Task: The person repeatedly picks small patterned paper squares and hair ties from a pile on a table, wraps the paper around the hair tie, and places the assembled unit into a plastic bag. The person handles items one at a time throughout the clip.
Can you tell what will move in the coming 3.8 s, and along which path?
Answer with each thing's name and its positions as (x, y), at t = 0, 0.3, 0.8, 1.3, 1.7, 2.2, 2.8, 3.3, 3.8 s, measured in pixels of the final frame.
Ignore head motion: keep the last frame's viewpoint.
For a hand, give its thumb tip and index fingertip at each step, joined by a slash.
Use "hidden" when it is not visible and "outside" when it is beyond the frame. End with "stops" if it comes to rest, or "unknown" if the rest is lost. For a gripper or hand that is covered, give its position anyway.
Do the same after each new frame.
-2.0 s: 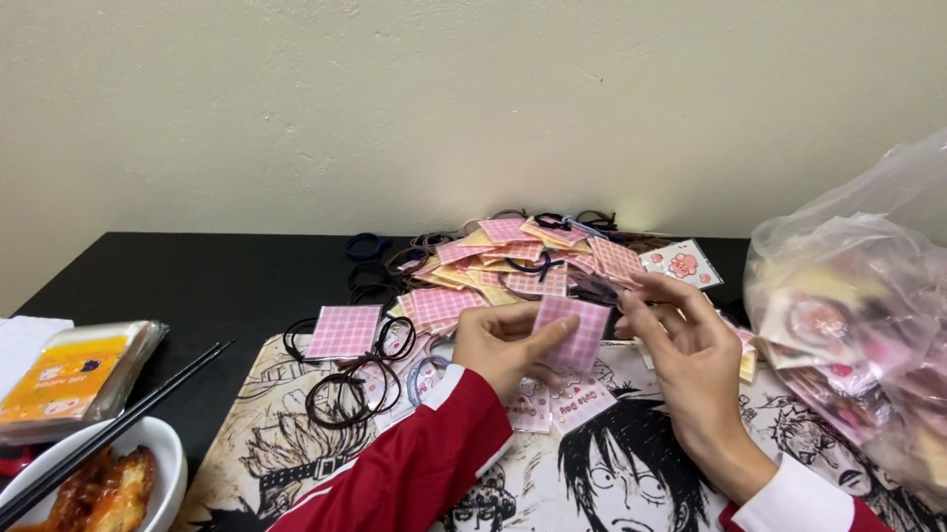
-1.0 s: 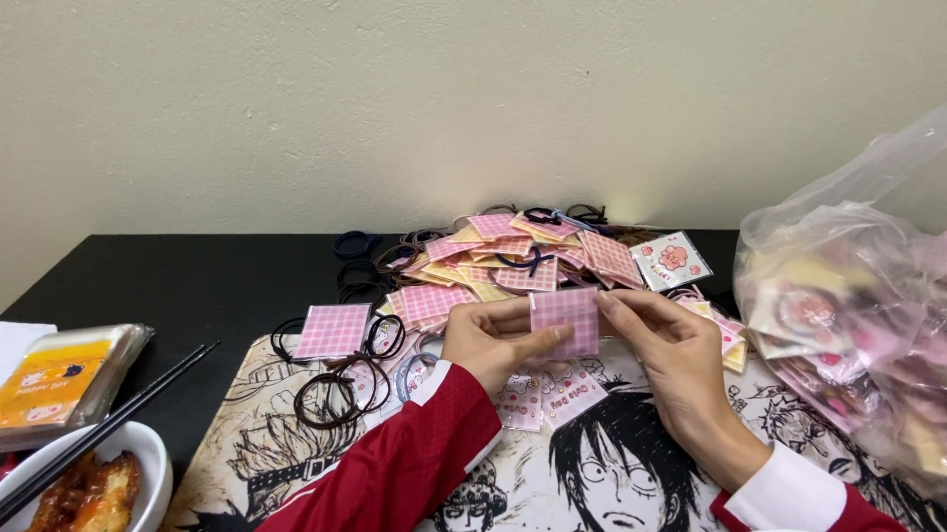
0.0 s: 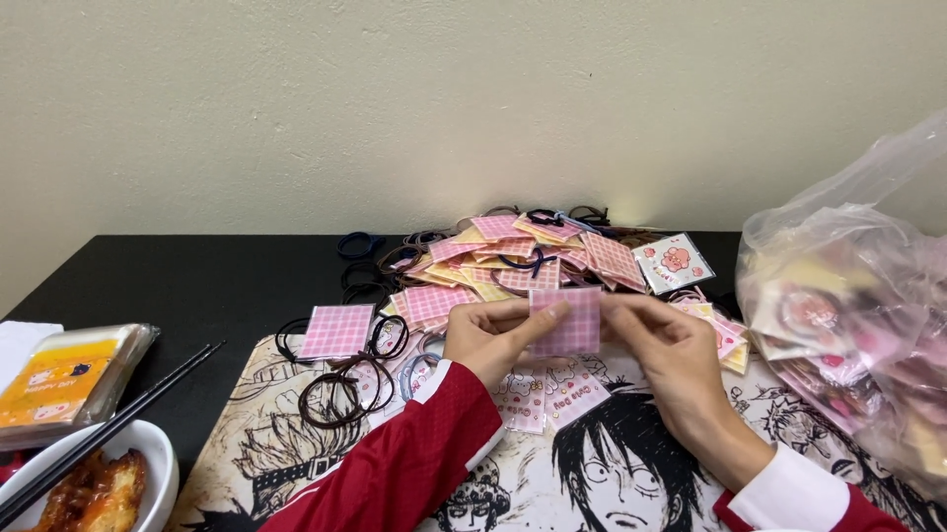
pink checkered packet: (564, 321) (560, 341) (946, 257) hidden hidden hidden hidden hidden hidden
salmon checkered packet with cartoon front: (522, 405) (522, 405) (519, 390) (517, 376) (531, 367) (580, 343) (566, 331) (555, 340) (559, 342)
left hand: (563, 316)/(562, 307) (572, 326)/(569, 311) (543, 379)/(545, 335) (511, 423)/(532, 350) (541, 410)/(537, 355) (572, 355)/(578, 337) (572, 342)/(576, 312) (574, 345)/(577, 314) (573, 352)/(578, 318)
right hand: (616, 319)/(602, 302) (593, 327)/(587, 330) outside outside outside outside outside unknown

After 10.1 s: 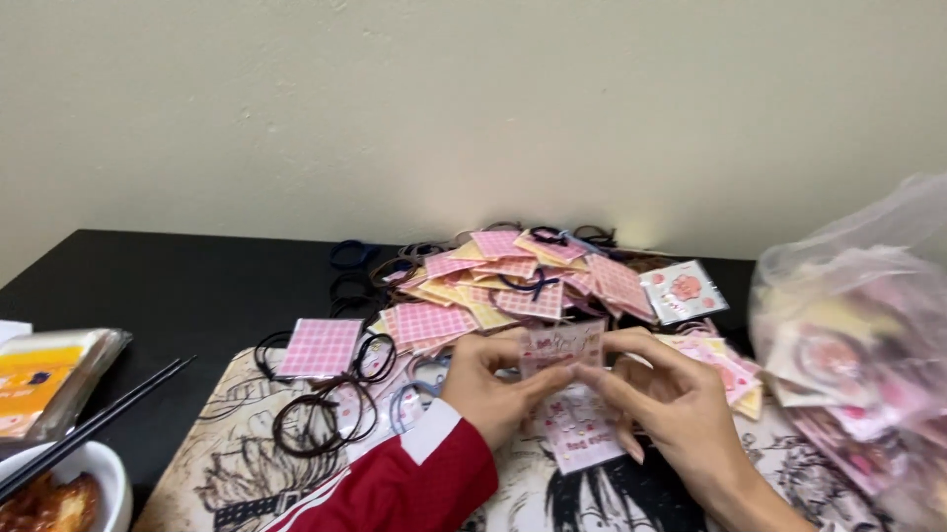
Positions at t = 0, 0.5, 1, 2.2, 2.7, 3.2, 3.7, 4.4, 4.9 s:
salmon checkered packet with cartoon front: (562, 355) (552, 326) (536, 343) (565, 349) (577, 361) (571, 349) (567, 347) (552, 365) (559, 374)
left hand: (578, 365)/(568, 370) (524, 298)/(549, 346) (547, 334)/(548, 339) (575, 366)/(592, 375) (581, 372)/(598, 371) (582, 372)/(592, 383) (574, 356)/(588, 367) (579, 374)/(583, 362) (564, 370)/(575, 383)
right hand: (591, 378)/(585, 342) (600, 344)/(606, 329) (602, 363)/(572, 328) (580, 380)/(583, 333) (582, 383)/(582, 338) (582, 383)/(581, 343) (572, 382)/(572, 336) (576, 372)/(573, 341) (573, 387)/(571, 348)

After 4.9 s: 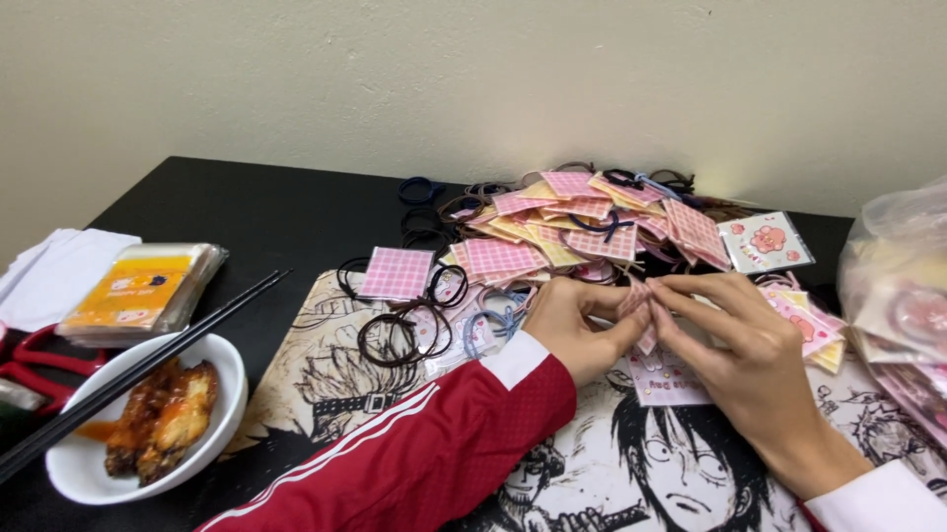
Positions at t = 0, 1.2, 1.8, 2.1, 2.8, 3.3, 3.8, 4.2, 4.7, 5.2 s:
salmon checkered packet with cartoon front: (639, 313) (667, 298) (641, 277) (595, 267) (574, 267) (582, 263) (582, 268) stops
light blue hair tie: (506, 310) (506, 310) (506, 310) (506, 310) (603, 292) (624, 301) (653, 314) (627, 305) (653, 301) (656, 289)
left hand: (645, 309)/(655, 324) (648, 299)/(649, 287) (630, 288)/(643, 254) (614, 275)/(624, 261) (609, 268)/(590, 237) (609, 267)/(593, 233) (612, 273)/(602, 238) (609, 270)/(600, 240) (613, 273)/(600, 241) (612, 278)/(598, 246)
right hand: (652, 327)/(654, 288) (706, 277)/(711, 257) (672, 291)/(656, 273) (652, 310)/(651, 275) (621, 329)/(601, 301) (623, 327)/(637, 326) (635, 324)/(646, 293) (619, 344)/(626, 313) (657, 314)/(652, 289) (684, 294)/(670, 276)

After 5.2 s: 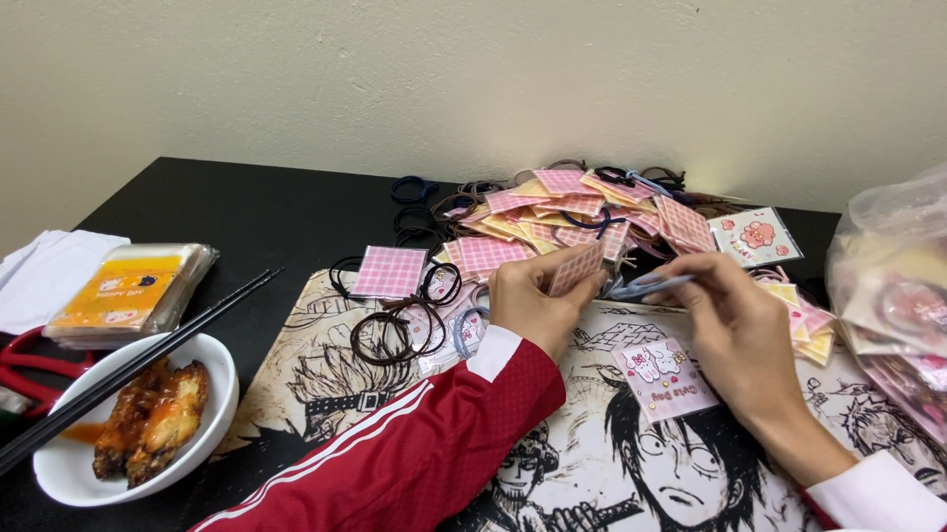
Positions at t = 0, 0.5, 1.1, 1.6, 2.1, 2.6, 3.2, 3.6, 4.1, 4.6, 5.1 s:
salmon checkered packet with cartoon front: (577, 269) (593, 285) (601, 292) (602, 288) (595, 283) (627, 278) (626, 271) (647, 268) (646, 274) (635, 261) (625, 298)
light blue hair tie: (647, 287) (655, 283) (667, 290) (664, 291) (649, 285) hidden hidden hidden hidden hidden hidden
left hand: (603, 276)/(589, 245) (623, 295)/(619, 272) (640, 309)/(630, 279) (641, 310)/(631, 280) (639, 301)/(630, 285) (649, 301)/(639, 283) (629, 278)/(625, 267) (623, 279)/(620, 266) (638, 282)/(639, 273) (644, 302)/(642, 293) (640, 290)/(633, 271)
right hand: (674, 291)/(661, 274) (642, 304)/(641, 277) (650, 299)/(657, 285) (649, 301)/(655, 282) (644, 303)/(626, 283) (657, 287)/(639, 273) (645, 296)/(625, 276) (656, 296)/(637, 282) (643, 307)/(625, 281) (677, 287)/(690, 236) (686, 269)/(689, 250)

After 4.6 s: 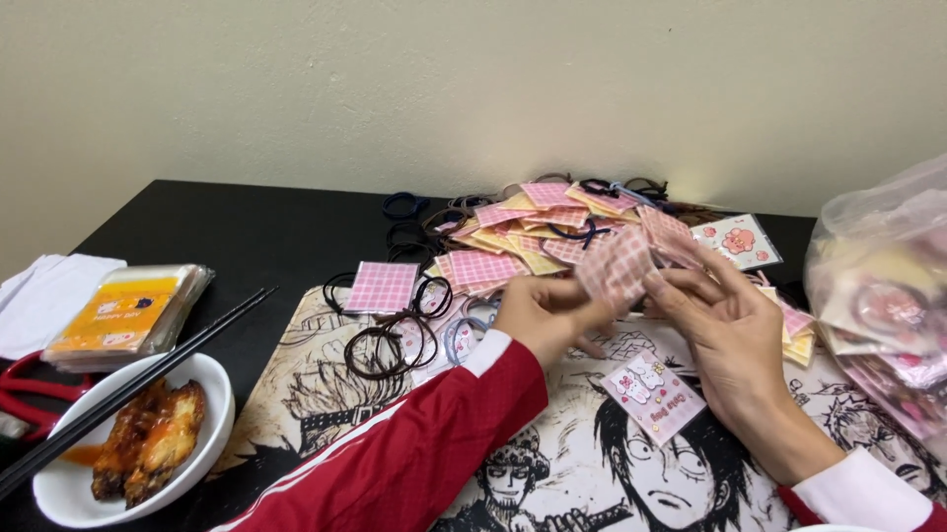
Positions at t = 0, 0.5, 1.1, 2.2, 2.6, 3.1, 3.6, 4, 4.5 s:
salmon checkered packet with cartoon front: (616, 269) (607, 305) (611, 300) (614, 295) (606, 308) (944, 260) outside outside hidden
pink packet with strawberry cartoon print: hidden hidden hidden hidden hidden hidden (544, 211) (541, 238) (586, 187)
left hand: (624, 309)/(623, 300) (620, 297)/(614, 278) (631, 308)/(624, 288) (629, 309)/(621, 286) (612, 290)/(616, 292) (625, 245)/(635, 239) (556, 260)/(541, 237) (555, 237)/(560, 222) (607, 198)/(593, 194)
right hand: (656, 293)/(668, 243) (664, 276)/(667, 257) (645, 282)/(644, 279) (650, 291)/(651, 270) (646, 305)/(638, 290) outside outside outside outside

